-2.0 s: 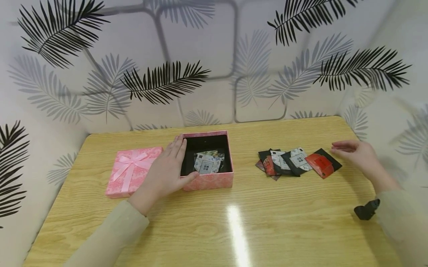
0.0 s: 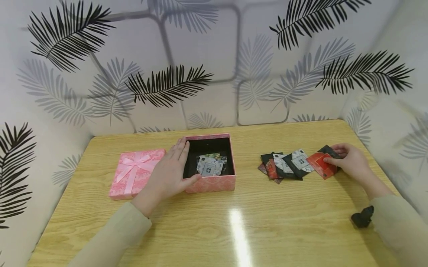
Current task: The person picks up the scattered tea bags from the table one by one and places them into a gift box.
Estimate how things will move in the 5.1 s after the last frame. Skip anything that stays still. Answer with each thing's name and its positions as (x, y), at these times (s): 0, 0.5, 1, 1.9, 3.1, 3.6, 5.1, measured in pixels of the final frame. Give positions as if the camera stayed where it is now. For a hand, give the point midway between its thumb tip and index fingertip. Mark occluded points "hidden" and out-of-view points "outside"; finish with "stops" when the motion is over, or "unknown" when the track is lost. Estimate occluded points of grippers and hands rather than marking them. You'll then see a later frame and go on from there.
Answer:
bright red and black tea bag: (325, 162) (323, 155) (313, 142) (270, 131) (213, 152) (209, 161) (215, 166)
right hand: (320, 152) (318, 141) (308, 129) (267, 119) (210, 138) (206, 147) (238, 131)

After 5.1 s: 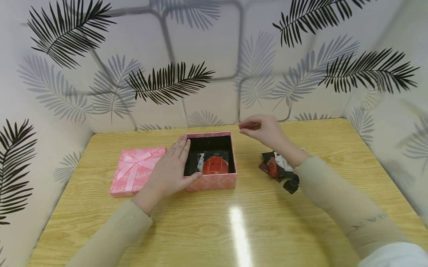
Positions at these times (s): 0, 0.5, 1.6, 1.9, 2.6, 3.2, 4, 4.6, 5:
grey and black tea bag: (302, 161) (302, 161) (302, 161) (302, 161) (302, 161) (300, 160) (300, 154) (297, 151) (291, 142)
right hand: (239, 129) (261, 126) (297, 138) (298, 143) (296, 150) (294, 151) (295, 146) (293, 140) (286, 131)

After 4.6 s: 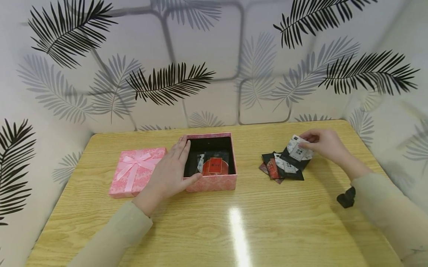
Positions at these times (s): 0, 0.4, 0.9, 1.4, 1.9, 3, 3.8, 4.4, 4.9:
grey and black tea bag: (298, 152) (292, 143) (272, 131) (246, 123) (218, 133) (210, 160) (211, 166) stops
right hand: (293, 141) (286, 132) (268, 119) (245, 112) (217, 122) (208, 146) (223, 137) (253, 130) (274, 131)

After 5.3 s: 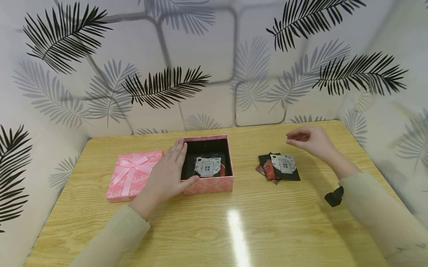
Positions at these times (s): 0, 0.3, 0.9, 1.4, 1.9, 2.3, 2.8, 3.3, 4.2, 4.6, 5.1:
grey and black tea bag: (285, 166) (285, 166) (285, 166) (285, 166) (284, 168) (285, 166) (288, 159) (280, 144) (233, 131) (213, 142) (206, 159)
right hand: (282, 138) (285, 144) (285, 153) (282, 156) (279, 161) (281, 159) (285, 146) (278, 131) (233, 117) (215, 128) (207, 145)

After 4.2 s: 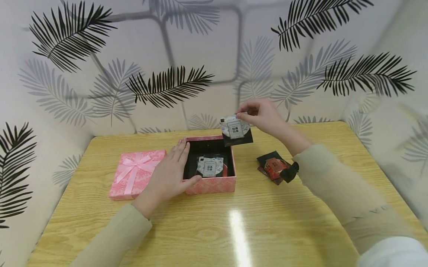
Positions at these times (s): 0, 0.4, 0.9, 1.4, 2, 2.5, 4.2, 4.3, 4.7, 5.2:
grey and black tea bag: (236, 131) (216, 141) (208, 159) (209, 166) stops
right hand: (236, 117) (218, 127) (210, 145) (210, 152) (213, 146) (231, 136) (272, 150) (271, 151) (269, 154) (269, 157)

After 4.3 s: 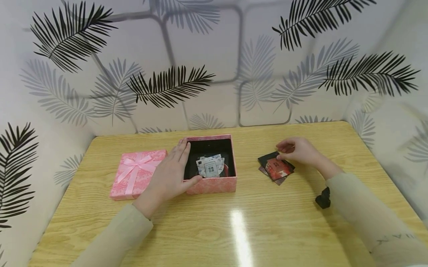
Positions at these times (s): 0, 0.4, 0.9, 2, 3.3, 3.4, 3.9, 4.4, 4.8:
dark red and black tea bag: (276, 166) (276, 167) (276, 166) (276, 147) (217, 141) (216, 147) (215, 163) (213, 167) (213, 167)
right hand: (272, 151) (270, 154) (270, 157) (270, 134) (211, 126) (210, 131) (207, 147) (208, 147) (216, 139)

